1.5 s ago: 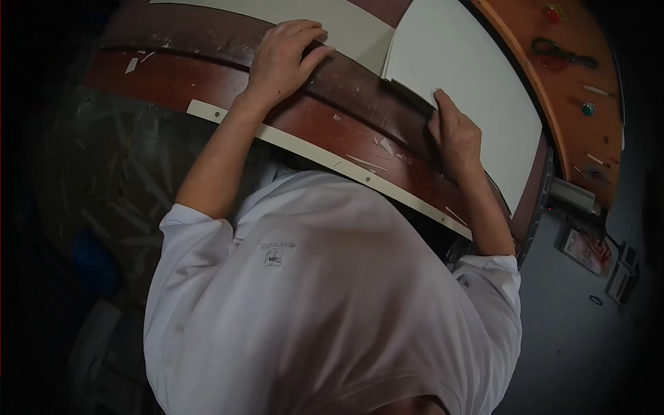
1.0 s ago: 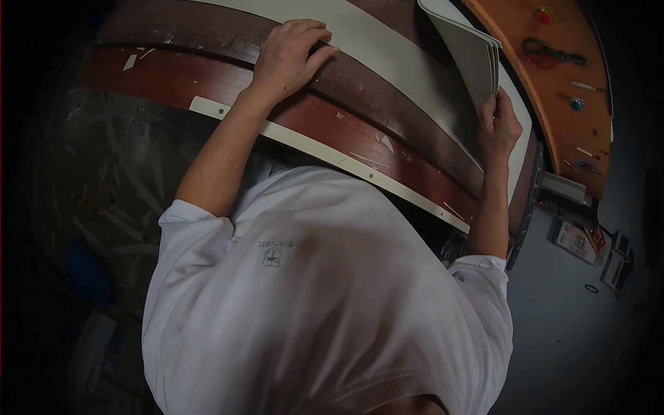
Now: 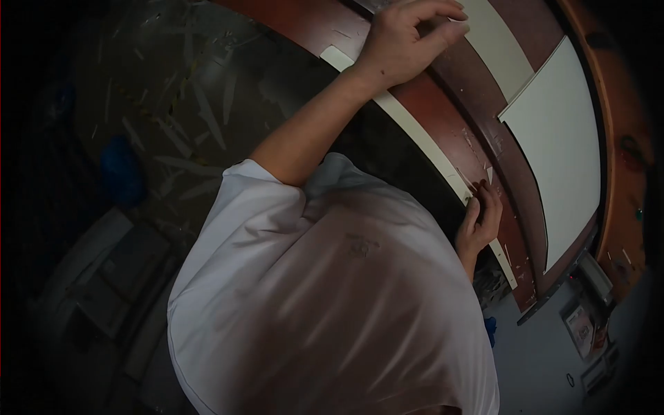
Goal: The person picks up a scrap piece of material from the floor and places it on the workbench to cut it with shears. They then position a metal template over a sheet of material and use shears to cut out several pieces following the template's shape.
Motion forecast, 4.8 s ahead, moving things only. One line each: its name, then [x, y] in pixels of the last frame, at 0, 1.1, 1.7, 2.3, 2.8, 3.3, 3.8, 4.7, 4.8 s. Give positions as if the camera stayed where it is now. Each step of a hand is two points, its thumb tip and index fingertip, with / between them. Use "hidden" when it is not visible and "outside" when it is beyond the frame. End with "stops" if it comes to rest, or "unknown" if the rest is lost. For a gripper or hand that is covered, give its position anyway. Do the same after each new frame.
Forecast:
beige three-pronged scrap with serrated edge: hidden hidden hidden [319, 83] [313, 80] [248, 123] [219, 214] [393, 222] [383, 234]
left hand: [456, 32]/[449, 21] [293, 275]/[297, 279] [267, 241]/[274, 246] [277, 180]/[269, 179] [272, 174]/[266, 173] [222, 154]/[248, 152] [126, 173]/[168, 162] [306, 212]/[314, 188] [312, 216]/[315, 198]
right hand: [476, 197]/[483, 186] [463, 199]/[480, 188] [285, 147]/[290, 134] [327, 82]/[341, 75] [321, 78]/[327, 78] [264, 102]/[263, 99] [278, 191]/[278, 177] [465, 254]/[464, 234] [452, 267]/[445, 242]

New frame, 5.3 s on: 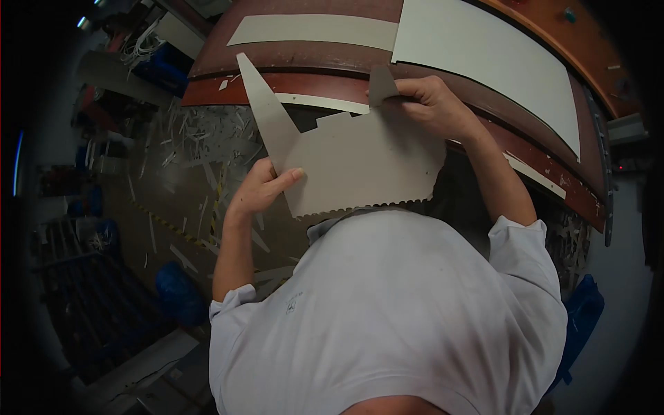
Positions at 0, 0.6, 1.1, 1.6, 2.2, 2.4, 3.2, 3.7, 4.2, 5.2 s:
stack of large white sheets: [493, 62] [493, 62] [493, 62] [488, 50] [483, 16] [482, 14] [484, 33] [494, 49] [483, 55] [483, 55]
beige three-pronged scrap with serrated edge: [363, 158] [324, 132] [310, 43] [304, 44] [378, 16] [404, 17] [416, 23] [390, 1] outside outside
left hand: [298, 174]/[301, 166] [258, 107]/[281, 86] [245, 32]/[256, 23] [250, 39]/[257, 33] [333, 12]/[333, 9] [368, 10]/[364, 6] [396, 12]/[388, 6] [395, 10]/[386, 10] [376, 41]/[356, 29] [406, 55]/[410, 27]
right hand: [392, 104]/[373, 93] [335, 70]/[329, 68] [425, 61]/[427, 36] [430, 57]/[425, 42] outside outside [455, 13]/[453, 7] [442, 40]/[434, 31] [431, 62]/[425, 52] [576, 137]/[586, 135]

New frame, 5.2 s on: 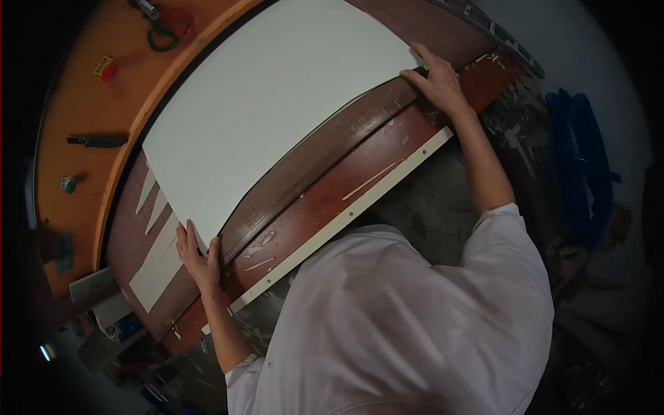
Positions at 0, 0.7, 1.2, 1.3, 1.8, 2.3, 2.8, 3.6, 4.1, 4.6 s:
ladder-shaped metal cutting die: [488, 26] [488, 26] [488, 26] [488, 26] [488, 26] [468, 9] outside [282, 87] [226, 164] [235, 159]
left hand: [214, 239]/[188, 221] [216, 244]/[181, 229] [196, 253]/[171, 243] [196, 253]/[175, 243] [195, 245]/[180, 236] [276, 169]/[255, 157] [275, 165]/[256, 156] [247, 198]/[227, 193] [199, 221]/[170, 222] [200, 218]/[172, 220]
right hand: [404, 70]/[413, 45] [326, 32]/outside [34, 179]/[30, 171] [36, 188]/[32, 180] [338, 71]/[342, 56] [471, 25]/[488, 8] [461, 18]/[471, 3] [391, 72]/[364, 27] [309, 120]/[274, 86] [309, 119]/[278, 85]

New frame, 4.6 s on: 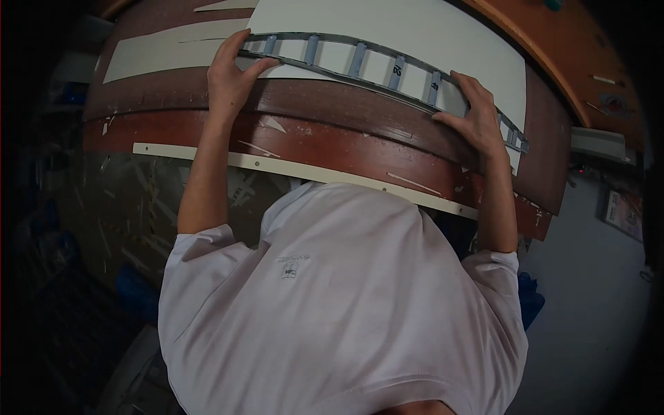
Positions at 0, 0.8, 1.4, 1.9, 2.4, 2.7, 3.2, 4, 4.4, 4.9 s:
stack of large white sheets: [399, 47] [399, 47] [399, 47] [399, 47] [399, 47] [399, 47] [399, 47] [399, 47] [397, 48] [402, 70]
ladder-shaped metal cutting die: [384, 68] [400, 67] [396, 67] [387, 66] [392, 61] [395, 54] [398, 58] [399, 66] stops
red-brown sliding press table: [337, 114] [337, 114] [337, 114] [337, 114] [337, 114] [337, 114] [337, 114] [337, 114] [320, 85] [334, 84]
left hand: [273, 60]/[249, 31] [272, 59]/[247, 33] [263, 58]/[243, 31] [247, 59]/[226, 38] [261, 58]/[232, 43] [269, 59]/[236, 42] [270, 61]/[238, 43] [251, 62]/[220, 45] [301, 148]/[285, 138] [302, 142]/[287, 152]
right hand: [438, 114]/[454, 74] [517, 152]/[532, 143] [526, 160]/[538, 150] [532, 167]/[538, 158] [519, 159]/[531, 149] [516, 157]/[530, 149] [517, 157]/[531, 150] [515, 168]/[531, 161] [464, 182]/[460, 180] [462, 193]/[463, 195]

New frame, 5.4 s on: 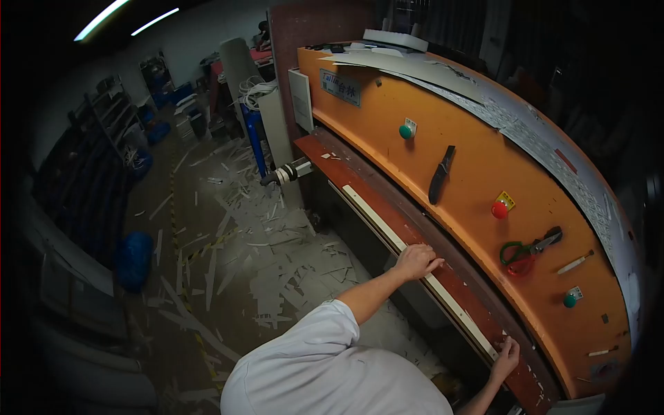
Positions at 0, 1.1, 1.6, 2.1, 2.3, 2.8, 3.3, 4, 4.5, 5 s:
stack of large white sheets: hidden hidden [483, 278] [475, 288] [480, 290] [481, 282] [508, 285] stops
ladder-shaped metal cutting die: [479, 280] [479, 280] [479, 280] [479, 280] [479, 280] [479, 280] [462, 303] [501, 276] [606, 371] [584, 384]
bunch of tapered white cut pieces: hidden hidden hidden hidden hidden hidden hidden [481, 238] [599, 339] [588, 376]
red-brown sliding press table: [436, 249] [440, 250] [443, 257] [424, 284] [426, 290] [411, 292] [408, 309] stops
left hand: [441, 262]/[430, 261] [444, 257]/[432, 259] [433, 271]/[422, 269] [411, 298]/[398, 297] [411, 299]/[397, 299] [425, 233]/[419, 227] [421, 234]/[424, 208] [421, 235]/[425, 207] [456, 229]/[460, 213] [569, 344]/[576, 327]
right hand: [511, 338]/[506, 341] [497, 333]/[497, 336] [485, 343]/[484, 346] [462, 371]/[463, 373] [461, 375]/[463, 376] [465, 376]/[466, 374] [440, 270]/[454, 252] [475, 250]/[488, 237] unknown

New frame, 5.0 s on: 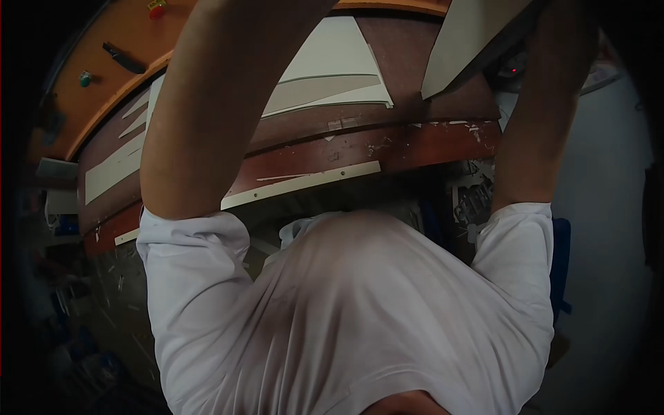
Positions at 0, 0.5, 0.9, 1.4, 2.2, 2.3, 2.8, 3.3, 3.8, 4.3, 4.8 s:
ladder-shaped metal cutting die: [503, 47] [508, 25] [505, 23] [504, 23] [287, 76] [285, 83] [276, 73] stops
bunch of tapered white cut pieces: [482, 26] [483, 11] [485, 17] [472, 16] [93, 192] [85, 210] [239, 127] [544, 229] [550, 287] hidden hidden
left hand: [366, 14]/outside [378, 31]/[363, 10] [392, 38]/[380, 19] [398, 43]/[386, 27] [36, 228]/[37, 217] [39, 200]/[40, 186] [80, 78]/[99, 58] [576, 194]/[567, 187] [519, 240]/[515, 227] [327, 246]/[319, 244] [243, 200]/[242, 190]

